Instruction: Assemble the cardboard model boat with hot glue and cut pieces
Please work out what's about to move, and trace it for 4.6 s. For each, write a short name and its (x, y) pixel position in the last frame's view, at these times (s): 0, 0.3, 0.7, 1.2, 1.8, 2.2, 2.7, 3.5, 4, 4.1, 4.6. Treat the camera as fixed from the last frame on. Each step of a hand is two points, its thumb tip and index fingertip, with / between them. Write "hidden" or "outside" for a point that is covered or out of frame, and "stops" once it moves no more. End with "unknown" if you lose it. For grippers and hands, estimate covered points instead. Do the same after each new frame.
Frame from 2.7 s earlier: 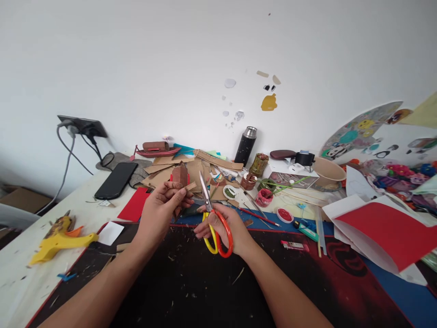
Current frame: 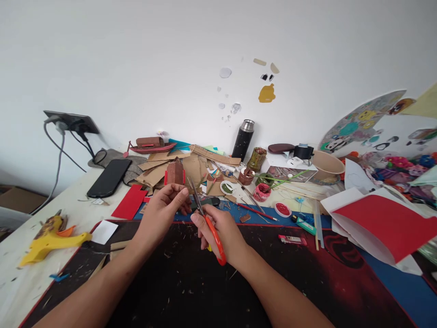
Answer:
scissors with red and yellow handles: (207, 223) (206, 224) (205, 224) (205, 224) (206, 224) (206, 222) (206, 222) (207, 222) (215, 235) (220, 240) (234, 246)
small brown cardboard strip: (189, 191) (189, 192) (188, 192) (189, 191) (189, 192) hidden hidden (191, 190) (200, 203) (201, 211) (202, 240)
left hand: (192, 187)/(188, 195) (195, 190)/(189, 201) (195, 190)/(189, 199) (196, 190)/(189, 199) (194, 189)/(190, 200) (173, 177)/(181, 189) (180, 181)/(184, 192) (200, 188)/(193, 200) (207, 200)/(201, 213) (208, 207)/(202, 221) (202, 236)/(197, 249)
right hand: (188, 217)/(195, 225) (187, 219)/(198, 227) (186, 221)/(197, 227) (186, 221)/(197, 227) (187, 221)/(200, 228) (189, 219)/(194, 224) (189, 220)/(195, 224) (191, 218)/(204, 227) (199, 229)/(208, 242) (202, 232)/(210, 245) (235, 248)/(235, 239)

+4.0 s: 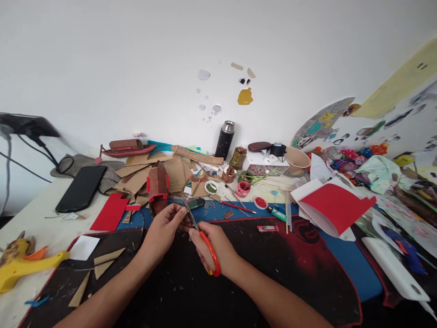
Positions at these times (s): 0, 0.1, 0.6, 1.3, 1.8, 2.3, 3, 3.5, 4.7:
scissors with red and yellow handles: (201, 236) (206, 239) (219, 241) (220, 247) stops
small brown cardboard strip: (186, 209) (188, 216) (190, 242) (186, 238) (188, 237) (185, 222) (195, 224) (199, 229) (200, 230)
small brown cardboard snippet: hidden hidden hidden hidden (174, 200) (190, 223) (200, 228) (204, 228) (205, 229)
left hand: (193, 206)/(188, 217) (194, 213)/(189, 224) (190, 238)/(186, 250) (189, 232)/(185, 246) (190, 232)/(186, 245) (190, 218)/(187, 231) (198, 219)/(192, 231) (203, 226)/(196, 238) (202, 227)/(196, 237)
right hand: (186, 232)/(196, 242) (190, 234)/(198, 244) (221, 243)/(221, 235) (176, 204)/(177, 202) (174, 202)/(176, 201) (190, 225)/(195, 224) (196, 231)/(199, 225) (201, 232)/(199, 229) (200, 235)/(198, 229)

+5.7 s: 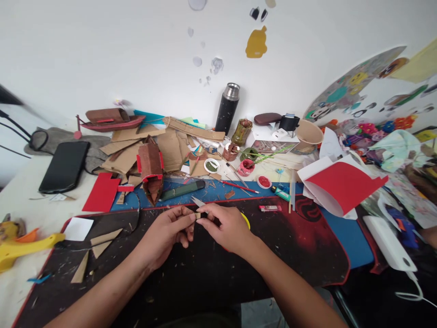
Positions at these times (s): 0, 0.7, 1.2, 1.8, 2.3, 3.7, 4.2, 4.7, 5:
scissors with red and yellow handles: (223, 223) (223, 223) (227, 205) (237, 204) stops
small brown cardboard strip: (197, 216) (193, 216) (194, 217) (197, 218) (197, 217) (190, 209) (199, 216) stops
left hand: (202, 215)/(192, 221) (198, 215)/(189, 221) (198, 215)/(190, 222) (200, 218)/(192, 223) (197, 218)/(191, 224) (187, 213)/(187, 212) (199, 216)/(197, 220) (202, 216)/(194, 224) (204, 219)/(197, 225)
right hand: (198, 220)/(196, 212) (199, 223)/(199, 214) (222, 209)/(222, 208) (197, 223)/(196, 215) (201, 220)/(199, 216) (202, 221)/(202, 217) (202, 219)/(201, 216) (202, 218)/(201, 214) (204, 215)/(203, 221)

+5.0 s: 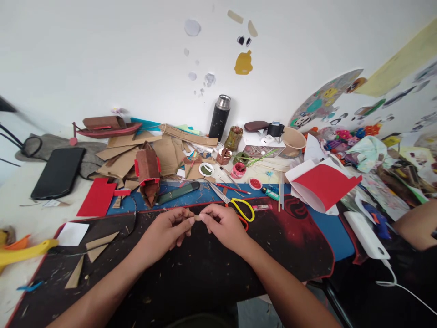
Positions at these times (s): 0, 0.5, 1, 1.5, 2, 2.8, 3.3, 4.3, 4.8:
scissors with red and yellow handles: (231, 204) (231, 204) (231, 204) (231, 204) (231, 204) (231, 204) (231, 204) (231, 206) (213, 222)
small brown cardboard strip: (197, 218) (194, 216) (193, 217) (194, 215) (195, 217) (197, 218) (194, 215) (190, 212) (204, 208)
left hand: (199, 218)/(193, 225) (197, 215)/(186, 224) (198, 213)/(188, 223) (198, 211)/(190, 220) (200, 214)/(189, 221) (202, 216)/(193, 224) (198, 213)/(189, 220) (194, 209)/(186, 218) (207, 207)/(201, 212)
right hand: (199, 215)/(199, 221) (195, 214)/(197, 218) (196, 215)/(198, 219) (196, 216)/(198, 219) (197, 217)/(199, 222) (199, 215)/(201, 220) (204, 219)/(203, 222) (236, 217)/(235, 214) (211, 227)/(209, 220)

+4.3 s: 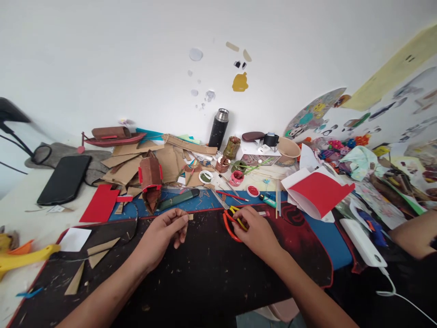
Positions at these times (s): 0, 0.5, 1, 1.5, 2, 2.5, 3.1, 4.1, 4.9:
scissors with red and yellow handles: (229, 212) (212, 226) (213, 225) (210, 227) (208, 228) (205, 230) (204, 229) (210, 225) (215, 214)
small brown cardboard strip: (190, 217) (204, 213) (191, 209) (186, 203) (185, 204) (186, 205) (186, 205) (184, 194) (200, 214)
left hand: (195, 214)/(186, 223) (207, 211)/(201, 217) (193, 205)/(187, 211) (192, 201)/(183, 206) (191, 201)/(183, 205) (194, 203)/(184, 206) (195, 203)/(185, 207) (189, 193)/(182, 200) (208, 212)/(201, 221)
right hand: (235, 223)/(234, 220) (210, 231)/(208, 225) (210, 230)/(198, 225) (215, 234)/(193, 226) (196, 228)/(190, 230) (192, 232)/(189, 233) (191, 232)/(190, 233) (203, 225)/(194, 230) (201, 210)/(200, 213)

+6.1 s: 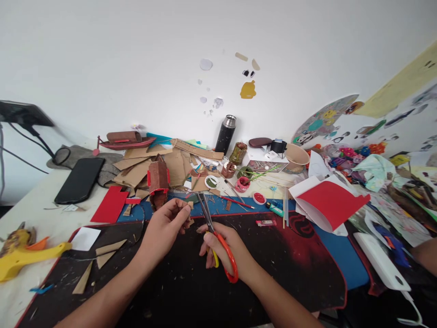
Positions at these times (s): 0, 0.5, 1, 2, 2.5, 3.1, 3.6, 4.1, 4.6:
scissors with red and yellow handles: (214, 234) (209, 236) (209, 238) (209, 238) (210, 239) (214, 238) (212, 238) (210, 239) (224, 225)
small brown cardboard strip: (190, 205) (194, 209) (195, 211) (196, 213) (196, 214) (195, 213) (194, 214) (195, 214) (200, 230)
left hand: (196, 204)/(187, 215) (198, 208)/(189, 219) (197, 211)/(189, 221) (200, 212)/(191, 222) (201, 212)/(192, 223) (201, 209)/(191, 220) (201, 211)/(190, 222) (200, 212)/(190, 224) (200, 229)/(195, 237)
right hand: (202, 233)/(196, 234) (194, 237)/(193, 241) (193, 240)/(195, 243) (191, 241)/(197, 244) (191, 239)/(197, 243) (204, 256)/(198, 237) (197, 237)/(198, 244) (193, 238)/(196, 245) (212, 220)/(207, 227)

